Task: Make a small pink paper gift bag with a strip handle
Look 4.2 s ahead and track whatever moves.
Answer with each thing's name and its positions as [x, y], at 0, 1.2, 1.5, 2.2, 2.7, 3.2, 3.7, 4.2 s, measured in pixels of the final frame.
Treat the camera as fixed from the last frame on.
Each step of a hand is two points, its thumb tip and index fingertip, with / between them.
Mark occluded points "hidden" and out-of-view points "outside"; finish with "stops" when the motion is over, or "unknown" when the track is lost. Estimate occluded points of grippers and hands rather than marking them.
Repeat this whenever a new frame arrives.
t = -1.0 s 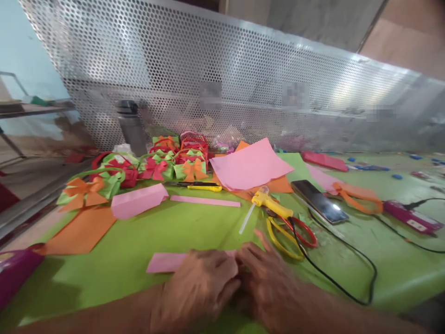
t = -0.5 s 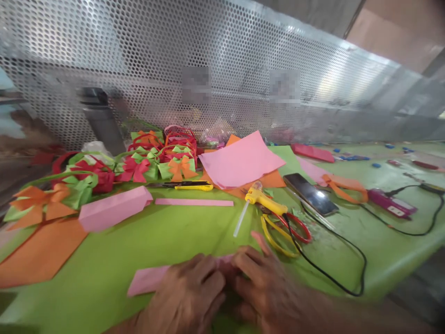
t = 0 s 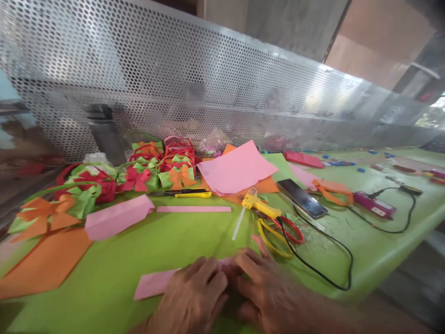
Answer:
folded pink paper strip: [191, 276] [202, 267] [204, 264] [212, 253] [207, 247] [209, 242] [211, 244] [212, 245]
yellow hot glue gun: [260, 205] [257, 200] [255, 192] [258, 185] stops
yellow-handled scissors: [271, 236] [267, 231] [265, 220] [264, 206] stops
left hand: [218, 287]/[223, 290] [218, 275]/[224, 281] [221, 272]/[223, 283] [227, 255]/[232, 267] [223, 255]/[233, 253] [218, 250]/[223, 246] [209, 244]/[212, 252] [198, 246]/[194, 260]
right hand: [237, 316]/[227, 288] [267, 222]/[270, 226] [262, 209]/[264, 214] [261, 194]/[261, 199] [244, 236]/[245, 242] [248, 239]/[245, 242] [247, 236]/[245, 246] [241, 233]/[244, 243]

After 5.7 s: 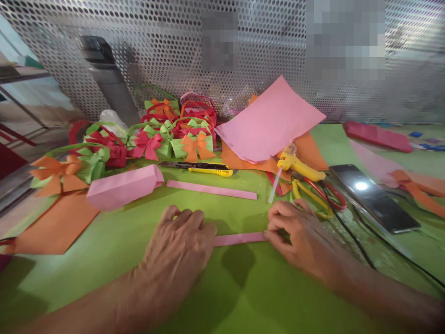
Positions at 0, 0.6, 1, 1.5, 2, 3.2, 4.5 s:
folded pink paper strip: [226, 240] [234, 238] [239, 238] [235, 238] [225, 239] [228, 235] [230, 235]
left hand: [201, 232]/[204, 244] [207, 238]/[242, 235] [205, 239]/[241, 234] [211, 238]/[236, 231] [205, 240]/[221, 239] [209, 239]/[222, 236] [210, 235]/[222, 236]
right hand: [272, 228]/[277, 242] [273, 227]/[280, 241] [277, 224]/[276, 233] [249, 235]/[249, 245] [225, 243]/[246, 239] [279, 185]/[263, 182] [281, 233]/[291, 237]

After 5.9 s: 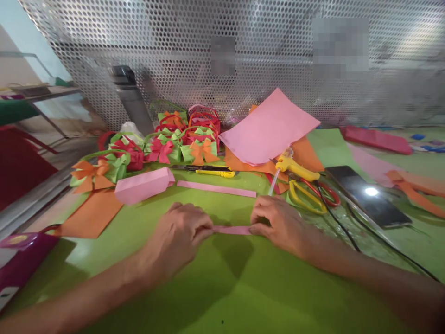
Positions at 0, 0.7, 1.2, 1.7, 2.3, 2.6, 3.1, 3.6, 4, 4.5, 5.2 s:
left hand: [213, 227]/[211, 234] [204, 223]/[199, 234] [200, 223]/[192, 234] [194, 223]/[189, 233] [198, 238]/[236, 229] [199, 238]/[235, 227] [154, 249]/[185, 233] [247, 221]/[235, 232] [251, 233]/[234, 236] [247, 235]/[232, 238] [192, 224]/[173, 234]
right hand: [250, 227]/[256, 230] [256, 225]/[262, 230] [258, 222]/[263, 227] [258, 221]/[263, 228] [259, 221]/[264, 227] [259, 221]/[264, 228] [258, 221]/[263, 228] [258, 220]/[260, 224] [257, 221]/[260, 225] [254, 224]/[260, 225] [254, 226]/[261, 228]

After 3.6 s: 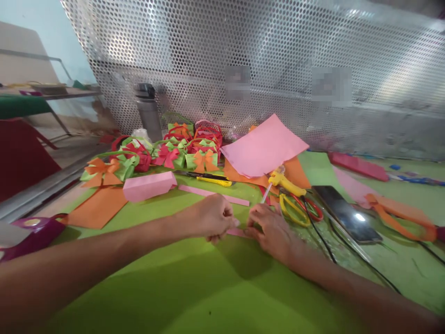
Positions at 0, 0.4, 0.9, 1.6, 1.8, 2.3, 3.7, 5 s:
folded pink paper strip: [229, 231] [229, 231] [230, 233] [218, 229] [219, 228] [227, 231] [225, 227] [231, 220]
left hand: [239, 224]/[228, 233] [241, 237]/[226, 238] [238, 238]/[224, 239] [189, 225]/[172, 232] [181, 220]/[162, 222] [245, 239]/[231, 236] unknown
right hand: [249, 228]/[250, 231] [248, 228]/[250, 231] [245, 231]/[251, 232] [245, 232]/[251, 235] [246, 232]/[251, 235] [245, 229]/[250, 233] [253, 233]/[248, 234] [260, 226]/[248, 231]

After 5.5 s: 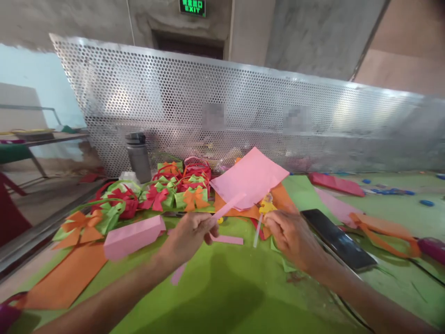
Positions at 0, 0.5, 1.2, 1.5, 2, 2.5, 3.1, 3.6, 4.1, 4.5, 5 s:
folded pink paper strip: [207, 225] [243, 250] [262, 225] [280, 208] [235, 272] [235, 275] [253, 237] [268, 230] [291, 227] [283, 235] [281, 236]
small pink paper bag: [135, 237] [135, 237] [135, 237] [135, 237] [135, 237] [135, 237] [135, 237] [135, 237] [135, 237] [135, 237] [144, 235]
left hand: [216, 224]/[219, 242] [253, 253]/[251, 274] [239, 250]/[232, 276] [229, 249]/[226, 272] [250, 271]/[251, 299] [246, 272]/[243, 300] [247, 269]/[247, 288] [245, 269]/[246, 279] [243, 261]/[242, 284] [170, 218]/[174, 211] [143, 250]/[151, 209]
right hand: [268, 224]/[263, 234] [250, 233]/[258, 261] [276, 206]/[283, 225] [288, 195]/[287, 210] [239, 254]/[249, 273] [276, 205]/[278, 221] [262, 220]/[264, 235] [248, 245]/[256, 259] [245, 256]/[247, 267] [242, 265]/[243, 274] [241, 268]/[241, 276]

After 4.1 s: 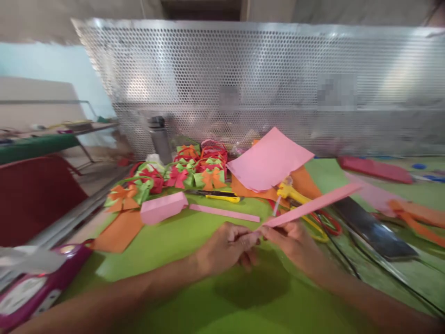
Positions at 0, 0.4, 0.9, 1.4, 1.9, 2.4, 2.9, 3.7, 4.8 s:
folded pink paper strip: [309, 206] [300, 213] [298, 214] [307, 218] [348, 237] [342, 243] [343, 260] [324, 291] [291, 299]
small pink paper bag: [164, 208] [164, 208] [168, 206] [179, 207] [233, 231] [234, 234] [233, 239] [241, 231] [246, 230]
left hand: [257, 233]/[256, 252] [189, 192]/[193, 187] [168, 219]/[172, 186] [187, 209]/[190, 190] [235, 217]/[243, 224] [238, 219]/[249, 224] [242, 219]/[244, 223] [237, 227]/[234, 225] [244, 239]/[244, 244]
right hand: [259, 229]/[260, 239] [256, 236]/[257, 245] [255, 239]/[255, 246] [259, 241]/[257, 247] [267, 245]/[263, 247] [263, 243]/[257, 244] [260, 255]/[253, 256] [264, 252]/[248, 250] [265, 263]/[250, 251]

